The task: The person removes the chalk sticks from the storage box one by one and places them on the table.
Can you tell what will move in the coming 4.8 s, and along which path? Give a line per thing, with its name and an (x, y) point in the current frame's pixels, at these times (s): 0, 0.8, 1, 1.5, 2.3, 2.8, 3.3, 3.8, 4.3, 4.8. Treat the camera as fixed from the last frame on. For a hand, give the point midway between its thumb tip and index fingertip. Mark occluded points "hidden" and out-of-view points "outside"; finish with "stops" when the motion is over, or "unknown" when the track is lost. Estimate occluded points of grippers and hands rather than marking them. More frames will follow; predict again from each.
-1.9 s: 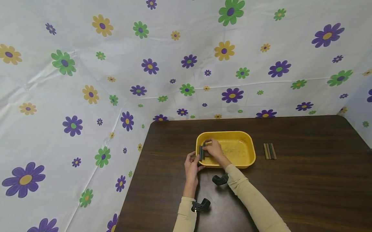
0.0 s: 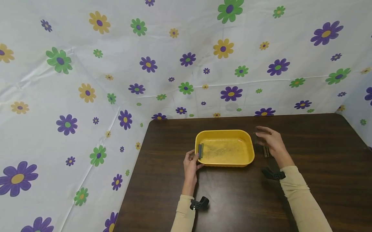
black chalk stick: (256, 136) (275, 148) stops
blue chalk stick: (199, 151) (199, 151) (199, 151) (199, 151) (199, 151) (199, 151) (199, 151) (200, 151) (201, 151) (207, 145)
right hand: (258, 130) (277, 142) (276, 143) (278, 140) (239, 135) (208, 145) (201, 148) (200, 150) (202, 147) (206, 142)

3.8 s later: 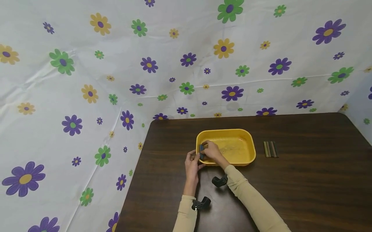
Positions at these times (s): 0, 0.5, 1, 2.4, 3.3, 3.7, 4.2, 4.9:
blue chalk stick: (201, 151) (202, 150) (208, 145) (237, 136) (259, 135) (269, 140) (277, 146) (278, 148)
right hand: (201, 149) (203, 147) (208, 141) (238, 131) (262, 131) (271, 134) (280, 140) (282, 142)

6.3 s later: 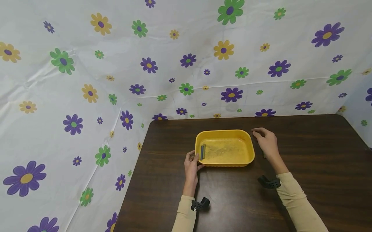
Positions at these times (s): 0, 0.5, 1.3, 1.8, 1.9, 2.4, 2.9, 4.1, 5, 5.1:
right hand: (254, 131) (239, 133) (222, 138) (214, 140) (213, 140) (210, 142) (207, 144) (201, 148) stops

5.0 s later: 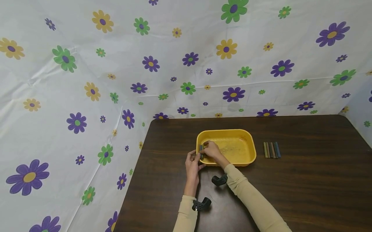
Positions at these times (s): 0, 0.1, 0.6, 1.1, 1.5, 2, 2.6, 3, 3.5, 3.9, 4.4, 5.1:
olive green chalk stick: (201, 151) (201, 151) (202, 151) (207, 147) (213, 143) (223, 140) (239, 136) (246, 135) (260, 135) (272, 138) (283, 147) (280, 150)
right hand: (201, 149) (201, 149) (203, 147) (206, 143) (212, 139) (222, 134) (240, 131) (247, 129) (261, 130) (274, 133) (284, 141) (286, 143)

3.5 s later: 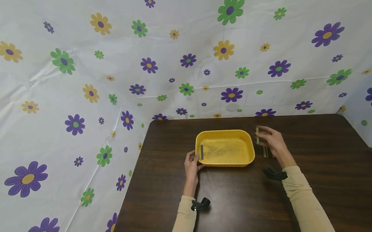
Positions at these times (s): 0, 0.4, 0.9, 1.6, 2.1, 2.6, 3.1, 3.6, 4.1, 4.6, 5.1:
olive green chalk stick: (257, 135) (270, 138) (281, 147) (278, 149) stops
right hand: (259, 130) (272, 132) (282, 141) (284, 143) (285, 138) (265, 133) (245, 131) (230, 132) (217, 137) (209, 143) (204, 147)

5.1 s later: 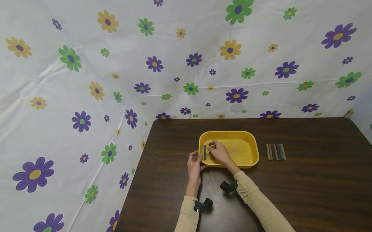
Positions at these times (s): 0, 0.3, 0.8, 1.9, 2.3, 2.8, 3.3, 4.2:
gray-blue chalk stick: (205, 152) (204, 152) (203, 152) (206, 149) (216, 143) (230, 137) (247, 136) (276, 141)
right hand: (208, 147) (205, 147) (203, 149) (205, 148) (216, 141) (231, 134) (249, 133) (279, 137)

